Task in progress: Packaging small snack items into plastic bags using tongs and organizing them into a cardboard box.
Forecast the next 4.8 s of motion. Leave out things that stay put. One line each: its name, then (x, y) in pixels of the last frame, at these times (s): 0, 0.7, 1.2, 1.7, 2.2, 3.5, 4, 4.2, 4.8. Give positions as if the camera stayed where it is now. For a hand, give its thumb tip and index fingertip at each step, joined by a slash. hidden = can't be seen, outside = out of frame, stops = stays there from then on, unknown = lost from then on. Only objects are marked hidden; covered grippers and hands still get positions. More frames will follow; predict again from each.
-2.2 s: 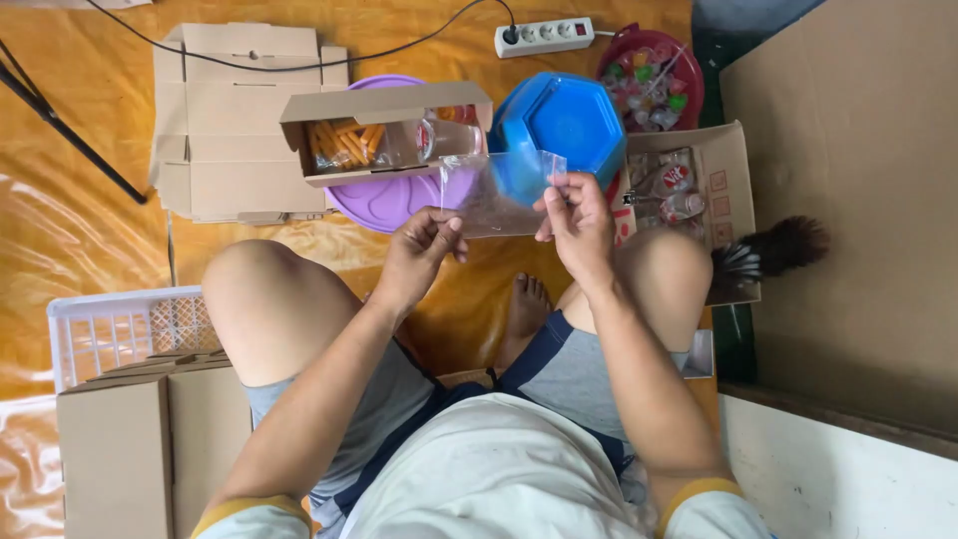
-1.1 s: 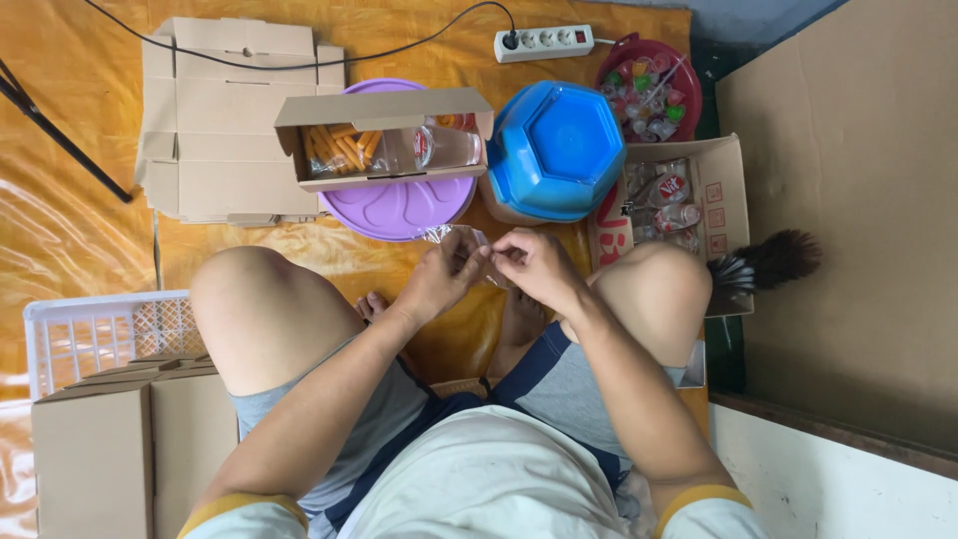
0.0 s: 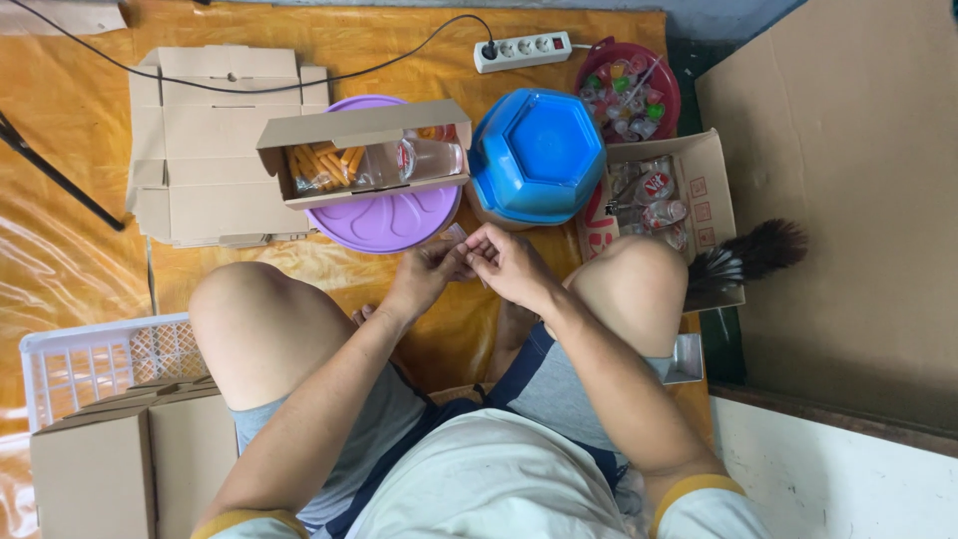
blue hexagonal lid: (537, 156) (537, 156) (537, 156) (537, 156) (537, 156) (537, 156) (532, 154) (531, 154) (572, 133)
left hand: (467, 245)/(476, 250) (460, 247)/(465, 252) (463, 250)/(466, 246) (461, 247)/(462, 246) (458, 240)/(460, 242) (448, 245)/(450, 240) (440, 238)/(439, 241) (442, 238)/(442, 240) (447, 242)/(446, 245)
right hand: (471, 259)/(468, 246) (470, 255)/(469, 246) (468, 259)/(473, 254) (471, 250)/(477, 248) (464, 249)/(465, 244) (479, 232)/(479, 228) (577, 132)/(608, 114) (571, 132)/(595, 123) (637, 121)/(647, 108)

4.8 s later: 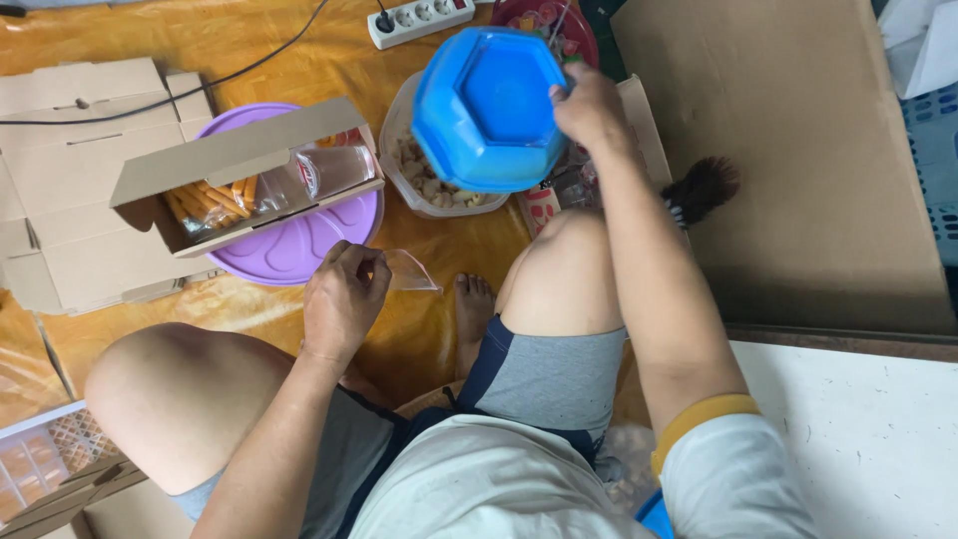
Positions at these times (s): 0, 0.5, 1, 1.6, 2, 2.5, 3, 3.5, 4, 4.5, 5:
small clear plastic bag: (404, 273) (412, 276) (421, 277) (421, 280) (422, 279) (425, 276) (420, 274) (420, 264) (398, 239) (411, 246) (441, 146)
blue hexagonal lid: (491, 109) (628, 126) (624, 128) (622, 129) (623, 129) (621, 127) (596, 202) stops
metal tongs: (557, 173) (557, 173) (557, 173) (557, 173) (557, 173) (557, 173) (556, 188) (579, 189) (604, 198) (592, 152) (514, 159)
left hand: (378, 260)/(378, 262) (389, 267)/(388, 271) (401, 267)/(397, 272) (400, 267)/(398, 270) (400, 268)/(398, 268) (401, 265)/(399, 268) (396, 262)/(394, 262) (396, 252)/(394, 249) (363, 235)/(364, 231) (380, 233)/(376, 243) (405, 138)/(399, 137)
right hand: (555, 87)/(563, 70) (676, 140)/(688, 150) (657, 140)/(689, 150) (651, 158)/(676, 163) (652, 154)/(681, 163) (634, 128)/(647, 144) (537, 180)/(553, 181) (596, 201)/(601, 204) (641, 203)/(649, 215) (660, 179)/(653, 166) (548, 177)/(549, 146)

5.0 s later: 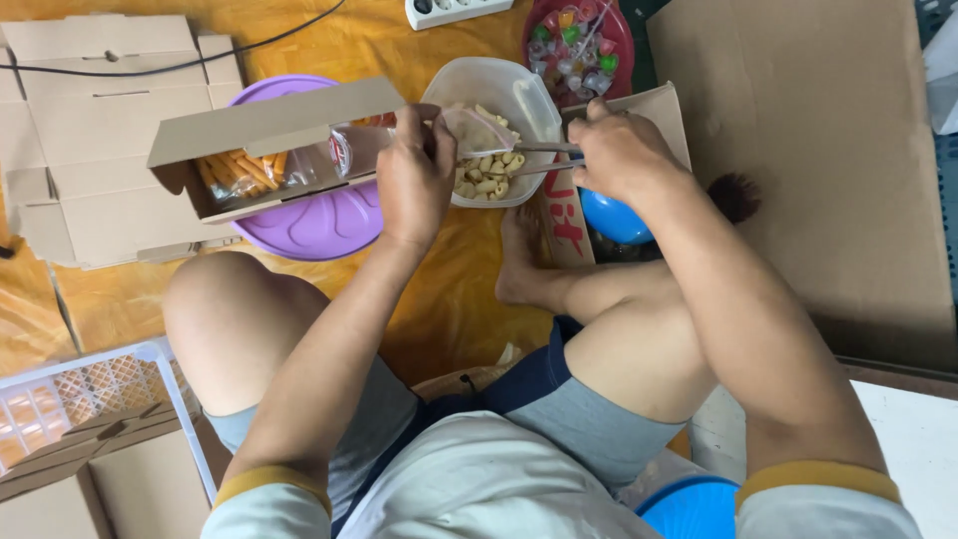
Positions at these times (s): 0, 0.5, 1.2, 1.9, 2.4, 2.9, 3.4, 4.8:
small clear plastic bag: (476, 135) (481, 141) (482, 139) (485, 140) (487, 138) (491, 151) stops
metal tongs: (546, 156) (529, 160) (532, 157) (539, 156) (566, 145) (642, 129) (610, 174) (549, 150)
pale yellow snack piece: hidden hidden hidden hidden hidden (526, 90) (490, 147) hidden
left hand: (441, 124)/(435, 122) (454, 133)/(445, 118) (452, 129)/(444, 110) (458, 132)/(449, 115) (457, 134)/(452, 132) (462, 144)/(451, 150) (467, 147)/(456, 149) (457, 147)/(450, 151)
right hand: (575, 177)/(580, 145) (563, 170)/(555, 142) (554, 169)/(550, 138) (554, 167)/(553, 140) (600, 151)/(596, 129) (704, 151)/(698, 120) (669, 192)/(659, 161) (604, 152)/(581, 140)

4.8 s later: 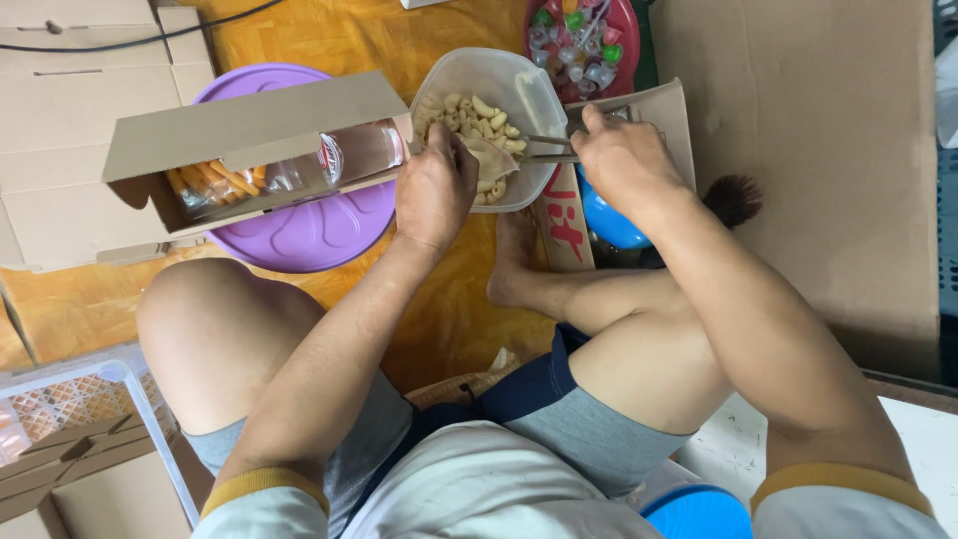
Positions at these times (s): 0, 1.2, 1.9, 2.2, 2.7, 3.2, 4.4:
metal tongs: (551, 148) (629, 165) (562, 154) (547, 155) (550, 157) (575, 135) (636, 166)
right hand: (613, 158)/(589, 143) (704, 207)/(693, 159) (611, 163)/(601, 149) (602, 147)/(587, 147) (603, 158)/(586, 146) (617, 155)/(614, 131) (707, 210)/(698, 161)

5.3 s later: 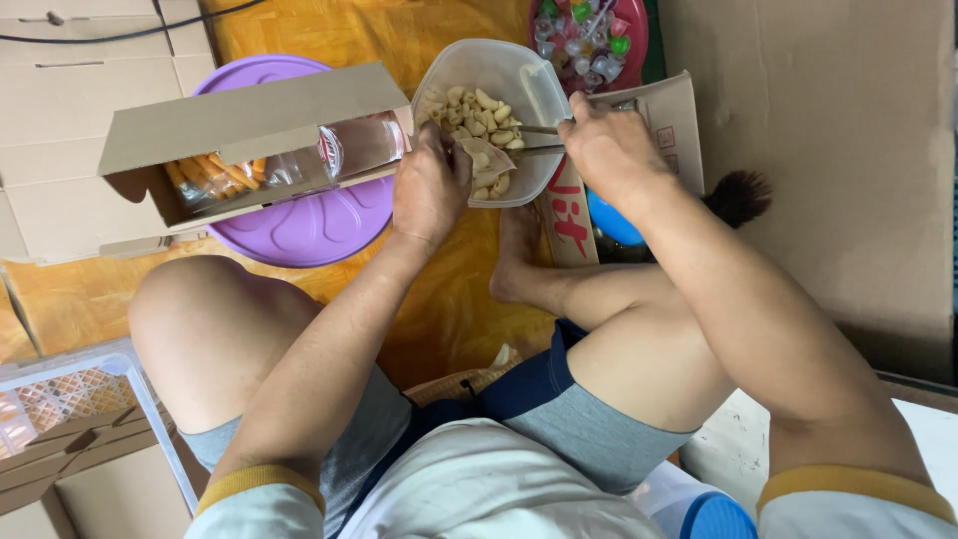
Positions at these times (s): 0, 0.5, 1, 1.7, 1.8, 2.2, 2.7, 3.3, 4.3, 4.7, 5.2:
metal tongs: (542, 139) (545, 136) (544, 137) (630, 127) (650, 150) (631, 180) (594, 147) (545, 147) (646, 161) (639, 161) (567, 127)
pale yellow snack piece: hidden hidden hidden (507, 101) (500, 113) (486, 151) hidden hidden hidden hidden hidden
right hand: (596, 143)/(572, 126) (602, 139)/(579, 124) (603, 139)/(580, 125) (706, 168)/(697, 126) (729, 195)/(718, 146) (703, 222)/(690, 175) (647, 180)/(640, 137) (608, 147)/(580, 136) (722, 208)/(708, 158) (710, 202)/(703, 152) (610, 146)/(604, 119)

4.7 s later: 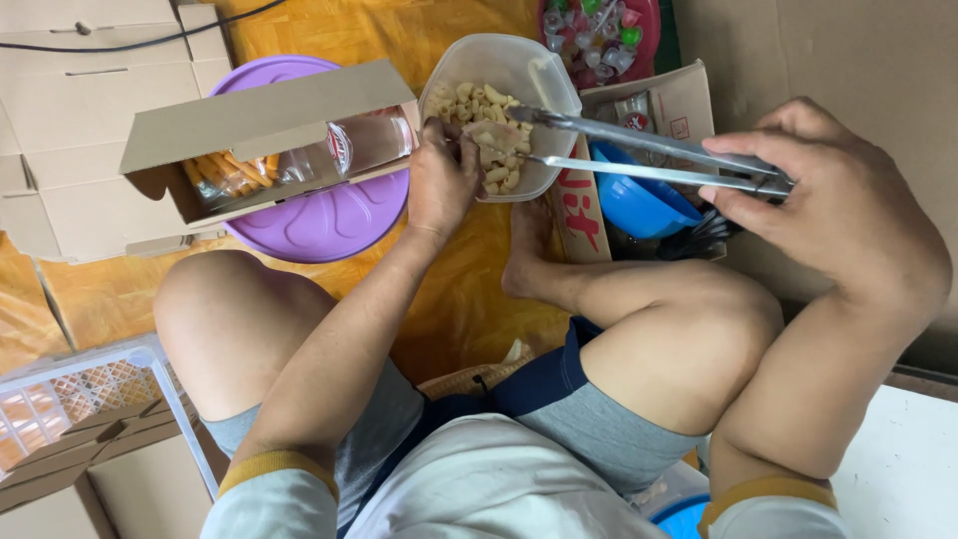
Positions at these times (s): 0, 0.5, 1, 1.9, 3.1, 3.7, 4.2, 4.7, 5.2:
small clear plastic bag: (495, 147) (496, 163) (496, 170) (491, 161) (495, 173) (494, 174) (495, 171) (495, 166) (494, 157)
metal tongs: (647, 153) (575, 121) (546, 113) (575, 100) (574, 109) (540, 105) (539, 107) (622, 106) (620, 164)
left hand: (468, 135)/(460, 142) (469, 152)/(458, 151) (469, 157)/(459, 159) (464, 150)/(459, 151) (469, 165)/(457, 167) (474, 170)/(465, 171) (474, 167)/(467, 167) (469, 156)/(457, 159) (469, 146)/(457, 150)
right hand: (720, 192)/(713, 141) (619, 139)/(613, 112) (609, 118)/(583, 104) (630, 117)/(621, 86) (614, 127)/(613, 96) (574, 126)/(578, 100) (577, 126)/(580, 102) (689, 130)/(681, 93) (697, 195)/(684, 152)

